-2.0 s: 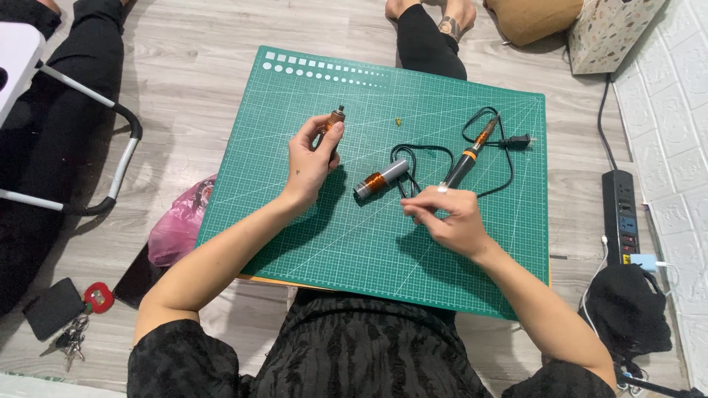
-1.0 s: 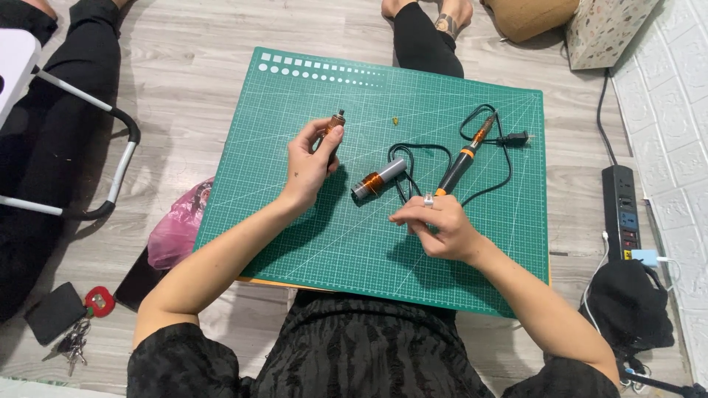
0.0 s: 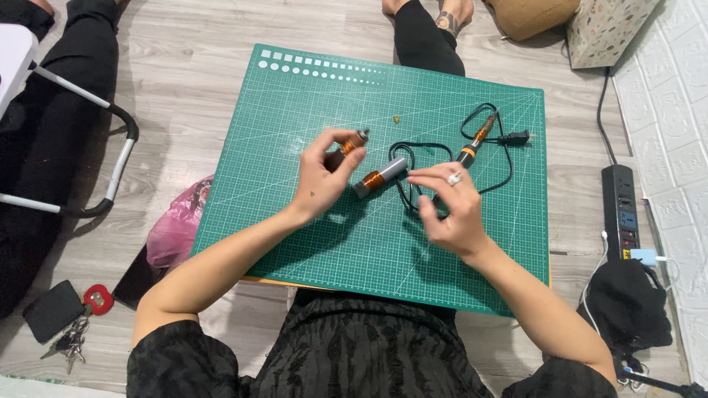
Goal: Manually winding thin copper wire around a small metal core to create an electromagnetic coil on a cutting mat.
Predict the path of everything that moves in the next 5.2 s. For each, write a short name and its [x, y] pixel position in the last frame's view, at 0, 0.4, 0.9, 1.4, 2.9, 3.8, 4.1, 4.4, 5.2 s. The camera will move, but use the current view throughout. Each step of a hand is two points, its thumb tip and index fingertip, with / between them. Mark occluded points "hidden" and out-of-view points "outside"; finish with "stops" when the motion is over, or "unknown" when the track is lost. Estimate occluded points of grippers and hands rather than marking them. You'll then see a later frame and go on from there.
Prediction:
dark cylindrical core with copper coil: [345, 150] [374, 203] [393, 234] [397, 217] [386, 200] [391, 208] [392, 191] [391, 185] [390, 180]
left hand: [365, 148]/[362, 136] [393, 210]/[394, 184] [400, 241]/[405, 224] [392, 214]/[399, 203] [393, 209]/[395, 190] [389, 208]/[395, 196] [386, 194]/[394, 185] [381, 188]/[386, 178] [379, 173]/[384, 172]
right hand: [426, 194]/[407, 181] [392, 214]/[389, 212] [408, 203]/[408, 205] [416, 197]/[409, 195] [413, 204]/[400, 207] [414, 191]/[408, 193] [404, 194]/[399, 196] [401, 198]/[395, 194] [405, 193]/[395, 189]

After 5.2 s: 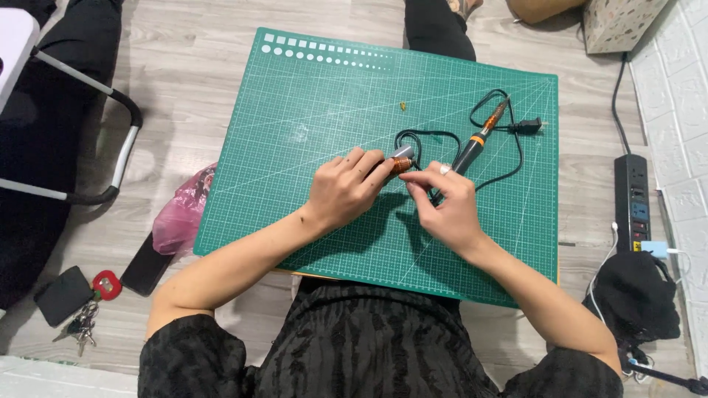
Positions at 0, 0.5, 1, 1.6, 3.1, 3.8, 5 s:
dark cylindrical core with copper coil: [395, 168] [390, 173] [391, 174] [392, 179] [386, 169] [382, 163] [385, 168]
left hand: [384, 160]/[389, 159] [378, 166]/[398, 163] [384, 168]/[396, 164] [394, 179]/[408, 177] [384, 173]/[400, 164] [379, 165]/[393, 153] [384, 174]/[411, 159]
right hand: [410, 181]/[400, 177] [414, 185]/[408, 183] [413, 184]/[407, 178] [421, 186]/[415, 178] [433, 184]/[421, 173] [423, 190]/[408, 187] [403, 184]/[406, 174]

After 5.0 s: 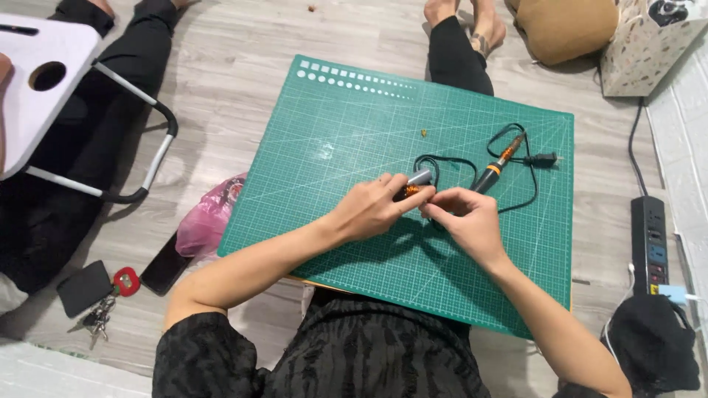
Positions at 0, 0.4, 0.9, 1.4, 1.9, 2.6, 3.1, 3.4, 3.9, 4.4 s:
dark cylindrical core with copper coil: [407, 192] [407, 196] [402, 214] [404, 206] [404, 198] [407, 200] stops
left hand: [405, 198]/[432, 186] [407, 204]/[437, 191] [407, 222]/[407, 211] [406, 209]/[409, 202] [408, 202]/[426, 182] [412, 208]/[430, 191] [416, 219]/[433, 204] [416, 220]/[432, 206] [414, 220]/[430, 206] [410, 215]/[425, 204]
right hand: [423, 209]/[427, 199] [437, 204]/[430, 201] [433, 212]/[427, 214] [430, 203]/[427, 201] [431, 203]/[428, 200] [436, 206]/[431, 202] [436, 211]/[430, 210] [437, 209]/[430, 209] [437, 206]/[431, 207] [434, 199]/[436, 203]

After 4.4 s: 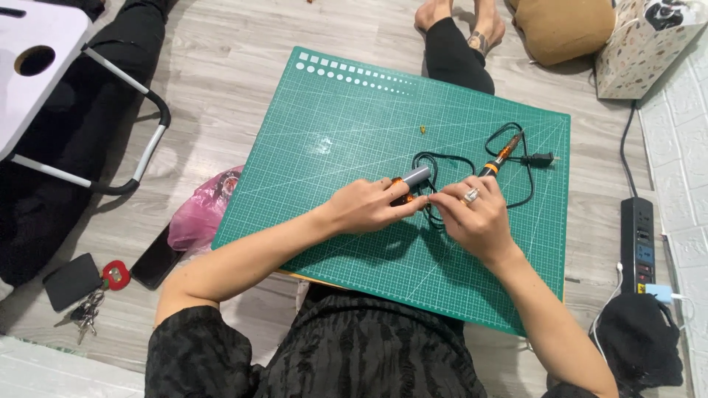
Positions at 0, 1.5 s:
left hand: [408, 208]/[423, 198] [411, 200]/[425, 184]

